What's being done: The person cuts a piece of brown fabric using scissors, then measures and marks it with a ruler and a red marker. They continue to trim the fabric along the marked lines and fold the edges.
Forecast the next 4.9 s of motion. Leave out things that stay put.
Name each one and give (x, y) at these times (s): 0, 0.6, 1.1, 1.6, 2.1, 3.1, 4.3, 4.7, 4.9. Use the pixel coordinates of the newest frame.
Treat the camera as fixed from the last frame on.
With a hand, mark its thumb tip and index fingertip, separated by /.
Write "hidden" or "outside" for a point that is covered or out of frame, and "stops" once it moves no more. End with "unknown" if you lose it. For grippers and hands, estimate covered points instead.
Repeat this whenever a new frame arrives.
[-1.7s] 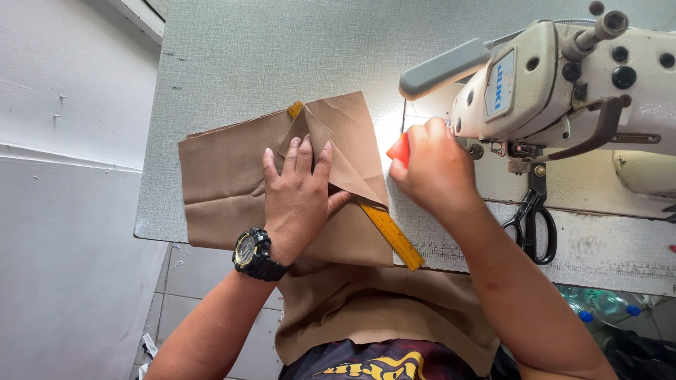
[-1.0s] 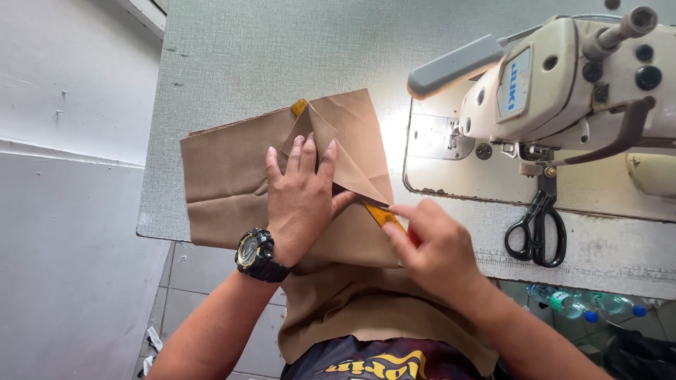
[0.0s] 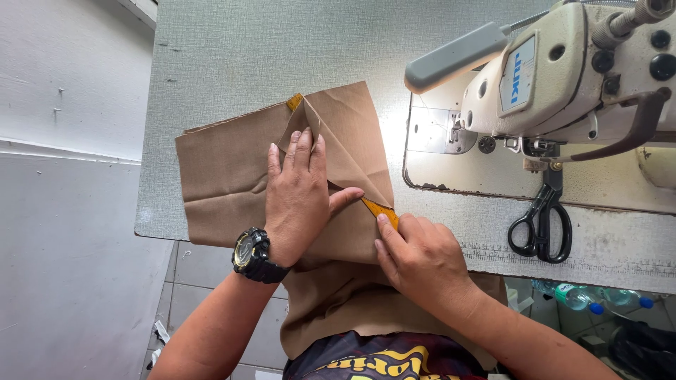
red tailor's chalk: hidden hidden (403, 185) (339, 101) (331, 109) (380, 168) (454, 313) hidden hidden
left hand: (364, 192)/(318, 137) (362, 193)/(317, 135) (360, 193)/(316, 135) (358, 196)/(317, 138) (357, 196)/(318, 138) (360, 195)/(338, 136) (364, 192)/(341, 135) (356, 196)/(336, 136) (351, 195)/(306, 133)
right hand: (379, 240)/(381, 219) (376, 242)/(382, 218) (390, 178)/(369, 166) (336, 109)/(338, 102) (335, 109)/(333, 109) (385, 171)/(385, 154) (448, 313)/(439, 290) (413, 269)/(413, 239) (400, 266)/(404, 243)

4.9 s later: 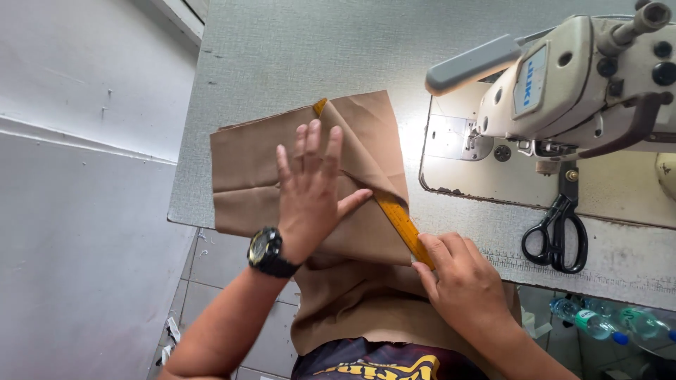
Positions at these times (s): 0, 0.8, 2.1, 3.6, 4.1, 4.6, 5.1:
yellow ruler: (393, 211) (572, 280) (644, 195) stops
red tailor's chalk: hidden hidden hidden (413, 189) (427, 178) (399, 170) (395, 173)
large brown fabric panel: (343, 227) (344, 223) (322, 191) (323, 195) stops
left hand: (373, 194)/(336, 131) (355, 188)/(317, 145) (423, 229)/(388, 200) (390, 222)/(396, 183) (394, 223)/(395, 183) (287, 121)/(273, 86) (280, 115)/(266, 102)
right hand: (418, 264)/(423, 241) (629, 378)/(632, 336) (381, 291)/(378, 292) (417, 191)/(407, 188) (427, 183)/(416, 176) (399, 180)/(400, 172) (394, 182)/(397, 172)

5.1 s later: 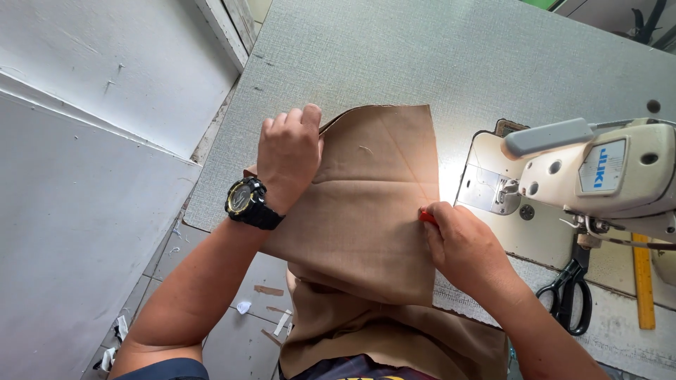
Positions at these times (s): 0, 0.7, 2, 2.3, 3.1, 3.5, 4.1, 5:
red tailor's chalk: (427, 216) (425, 218) (372, 109) (350, 101) (427, 169) (515, 262) stops
black scissors: (577, 269) (577, 269) (577, 269) (577, 269) (577, 269) (577, 269) (577, 269) (592, 278)
large brown fabric panel: (354, 227) (348, 226) (353, 232) (347, 226) (352, 227) (389, 274) outside outside
small brown fabric piece: hidden hidden (267, 129) (267, 129) (267, 129) (267, 129) (267, 129) (355, 180)
left hand: (318, 136)/(310, 122) (287, 142)/(267, 129) (340, 156)/(343, 125) (341, 153)/(340, 124) (334, 150)/(333, 128) (320, 176)/(324, 175) unknown
right hand: (425, 225)/(428, 216) (425, 227)/(427, 218) (373, 106)/(378, 118) (344, 104)/(350, 107) (420, 169)/(432, 172) (507, 271)/(562, 259) outside/(422, 369) (580, 324)/(594, 293)

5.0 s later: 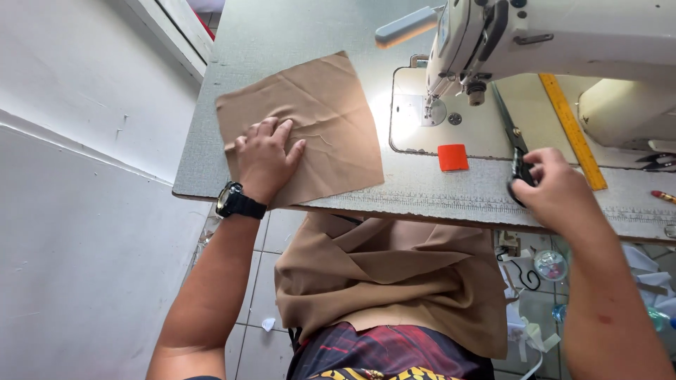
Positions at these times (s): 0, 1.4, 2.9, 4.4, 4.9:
black scissors: (519, 146) (388, 241) (379, 220) (359, 178) (355, 160)
small brown fabric piece: (306, 129) (325, 135) (325, 135) (323, 145) (308, 143)
left hand: (303, 141)/(289, 126) (341, 143)/(324, 116) (328, 155)/(313, 130) (342, 180)/(326, 152) (342, 182)/(327, 153)
right hand: (517, 184)/(526, 159) (396, 288)/(395, 256) (377, 254)/(382, 227) (353, 200)/(363, 186) (345, 179)/(357, 167)

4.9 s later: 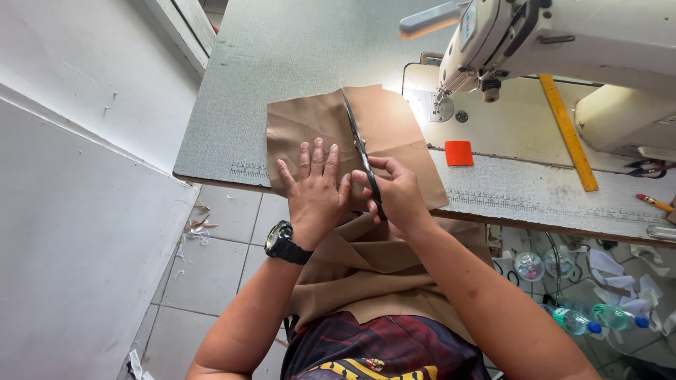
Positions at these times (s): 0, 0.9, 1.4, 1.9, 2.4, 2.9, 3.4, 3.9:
black scissors: (364, 156) (574, 299) outside outside (455, 240) (428, 251) (405, 227) (403, 222)
small brown fabric piece: (322, 132) (322, 132) (322, 132) (322, 132) (311, 127) (307, 143) (335, 151) (341, 155)
wide brown fabric offcut: (399, 137) (441, 173) outside outside hidden hidden hidden hidden
left hand: (350, 178)/(335, 148) (423, 169)/(420, 171) outside outside (328, 146)/(315, 149) (324, 156)/(311, 121) (354, 168)/(340, 131) (357, 175)/(344, 138)
right hand: (356, 174)/(366, 163) (580, 379)/(556, 308) outside outside (448, 295)/(452, 261) (439, 310)/(437, 283) (402, 283)/(407, 262) (399, 278)/(404, 261)

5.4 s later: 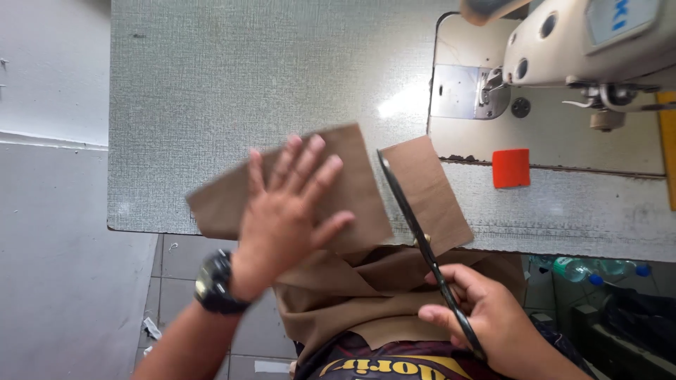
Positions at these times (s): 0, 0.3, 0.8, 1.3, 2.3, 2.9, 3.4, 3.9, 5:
red tailor's chalk: (511, 168) (511, 168) (511, 168) (532, 166) outside stops
black scissors: (425, 247) (567, 242) (627, 167) (638, 175) stops
small brown fabric piece: (306, 190) (269, 156) (269, 156) (298, 137) (398, 149) (395, 152) (394, 153) (257, 93) (372, 70)
small brown fabric piece: hidden hidden hidden hidden hidden hidden (430, 229) (388, 164) (445, 189)
narrow brown fabric offcut: (428, 193) (428, 193) (273, 325) hidden hidden hidden hidden hidden hidden
left hand: (353, 215)/(341, 158) (418, 249)/(425, 182) (249, 318)/(244, 298) (335, 246)/(310, 204) (429, 227)/(430, 212) (433, 249)/(435, 213) (400, 218)/(411, 216) (194, 52)/(206, 43) (452, 228)/(423, 226)
right hand: (423, 312)/(426, 283) (534, 298)/(570, 235) (592, 212)/(620, 166) (530, 184)/(539, 157) (507, 242)/(506, 235) (435, 219)/(442, 235) (427, 216)/(450, 237) (359, 239)/(374, 194) (476, 217)/(496, 178)

